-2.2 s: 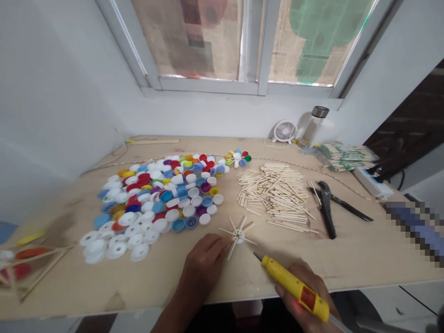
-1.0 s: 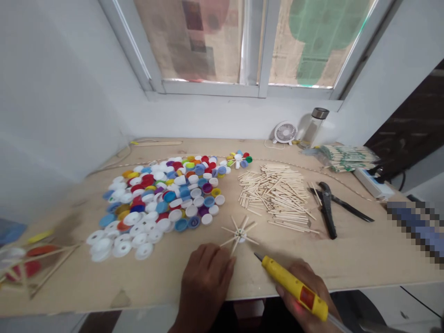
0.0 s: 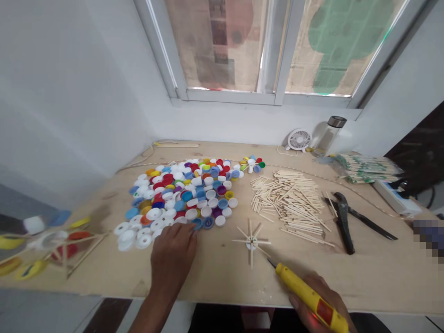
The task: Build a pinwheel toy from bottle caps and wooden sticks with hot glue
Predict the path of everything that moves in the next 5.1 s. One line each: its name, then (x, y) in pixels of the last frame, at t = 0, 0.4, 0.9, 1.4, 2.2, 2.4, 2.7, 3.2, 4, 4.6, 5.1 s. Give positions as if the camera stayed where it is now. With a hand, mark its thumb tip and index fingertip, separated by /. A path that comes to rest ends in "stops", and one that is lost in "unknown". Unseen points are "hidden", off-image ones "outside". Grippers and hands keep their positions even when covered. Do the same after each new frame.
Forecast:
yellow hot glue gun: (309, 296) (313, 293) hidden hidden (311, 293) (310, 294) (310, 295) (321, 298) (316, 299) (299, 310) (297, 309)
dark blue bottle cap: (207, 222) (208, 222) (208, 223) (216, 236) (218, 242) stops
left hand: (195, 232)/(197, 229) (221, 229)/(225, 230) (201, 229)/(202, 228) (212, 242)/(214, 245) (215, 249)/(218, 250) (216, 251)/(218, 252) (217, 250)/(219, 246) (266, 217)/(266, 224) (258, 262)/(255, 261) (255, 271)/(253, 269) (253, 271)/(251, 269)

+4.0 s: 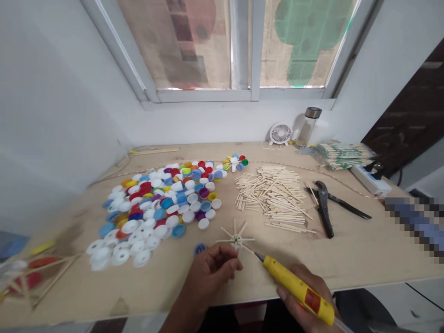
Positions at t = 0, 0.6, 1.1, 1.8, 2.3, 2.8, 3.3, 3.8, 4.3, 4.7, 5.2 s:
yellow hot glue gun: (296, 287) (278, 302) (277, 301) (279, 300) (278, 294) (276, 300) (276, 296) (287, 290) (295, 280) stops
short wooden stick: (237, 254) (234, 263) (233, 263) (232, 263) (232, 263) (232, 264) (232, 264) (226, 260) (225, 249) (228, 246) (230, 245)
left hand: (237, 261)/(235, 260) (233, 271)/(233, 269) (231, 271)/(231, 268) (230, 272)/(231, 273) (231, 273)/(231, 272) (231, 273)/(230, 272) (230, 272)/(230, 271) (221, 269)/(224, 268) (216, 259)/(223, 255) (222, 256)/(230, 251) (223, 254)/(231, 252)
right hand: (283, 290)/(290, 296) (266, 309)/(274, 311) (266, 299)/(279, 310) (267, 297)/(284, 312) (268, 299)/(284, 310) (271, 302)/(281, 311) (268, 300)/(281, 309) (269, 297)/(280, 303) (278, 287)/(279, 280) stops

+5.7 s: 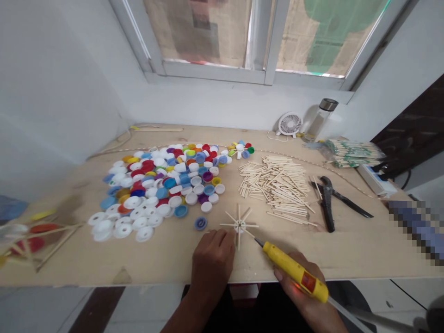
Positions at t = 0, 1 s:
left hand: (229, 239)/(235, 243) (250, 251)/(245, 226)

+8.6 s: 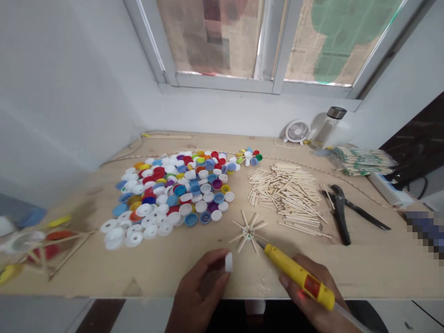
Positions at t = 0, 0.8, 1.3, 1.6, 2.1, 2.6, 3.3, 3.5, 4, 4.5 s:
yellow hot glue gun: (297, 274) (298, 262) (293, 281) (286, 278) (285, 277) (285, 275) (281, 275) (280, 274) (279, 267) (284, 269)
wooden stick wheel with cap hub: (248, 232) (246, 232) (243, 252) (241, 251) (239, 250) stops
left hand: (230, 273)/(225, 257) (236, 251)/(237, 253) (227, 267)/(231, 265) (230, 265)/(234, 262) (229, 263)/(233, 261) stops
right hand: (281, 281)/(295, 294) (285, 265)/(298, 279) (284, 285)/(296, 295) (279, 286)/(289, 294) (278, 282)/(290, 292) (279, 280)/(291, 292) (280, 283)/(288, 291) (279, 281)/(285, 289) (277, 273)/(287, 283) (282, 274)/(294, 286)

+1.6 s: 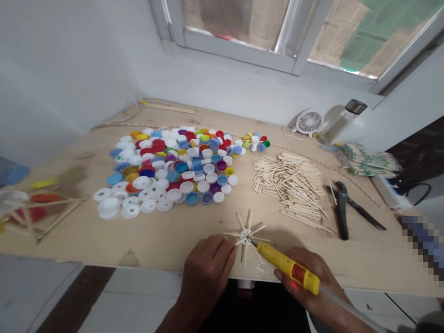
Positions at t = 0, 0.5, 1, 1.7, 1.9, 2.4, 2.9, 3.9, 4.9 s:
yellow hot glue gun: (287, 265) (284, 263) (285, 262) (280, 261) (279, 260) (278, 254) (283, 256) (281, 267) (283, 258)
right hand: (279, 272)/(288, 280) (278, 268)/(289, 278) (280, 267)/(290, 278) (279, 269)/(286, 277) (278, 267)/(284, 274) (277, 259)/(286, 269) (281, 261)/(292, 272) (280, 272)/(290, 281) (283, 262)/(291, 272)

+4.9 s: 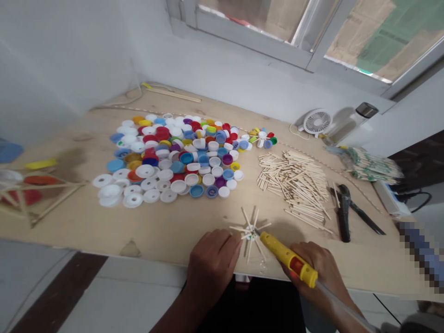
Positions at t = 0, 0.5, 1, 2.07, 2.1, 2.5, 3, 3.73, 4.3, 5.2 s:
yellow hot glue gun: (287, 257) (286, 269) (284, 259) (377, 264) (384, 265) (365, 231) (355, 227) (372, 236) stops
white bottle cap with hole: hidden hidden hidden hidden hidden hidden hidden (214, 250) (246, 268) (263, 257)
left hand: (238, 241)/(240, 242) (238, 241)/(241, 242) (239, 242)/(240, 243) (239, 244)/(240, 241) (239, 244)/(240, 241) (241, 243)/(242, 241) (240, 244)/(243, 241) (228, 244)/(229, 235) (243, 259)/(240, 231) (239, 262)/(241, 248)
right hand: (286, 261)/(294, 271) (283, 274)/(291, 284) (279, 266)/(287, 273) (343, 251)/(351, 263) (350, 250)/(355, 258) (361, 234)/(361, 235) (356, 239)/(352, 226) (291, 246)/(283, 233) (260, 281)/(256, 257) (263, 267)/(259, 249)

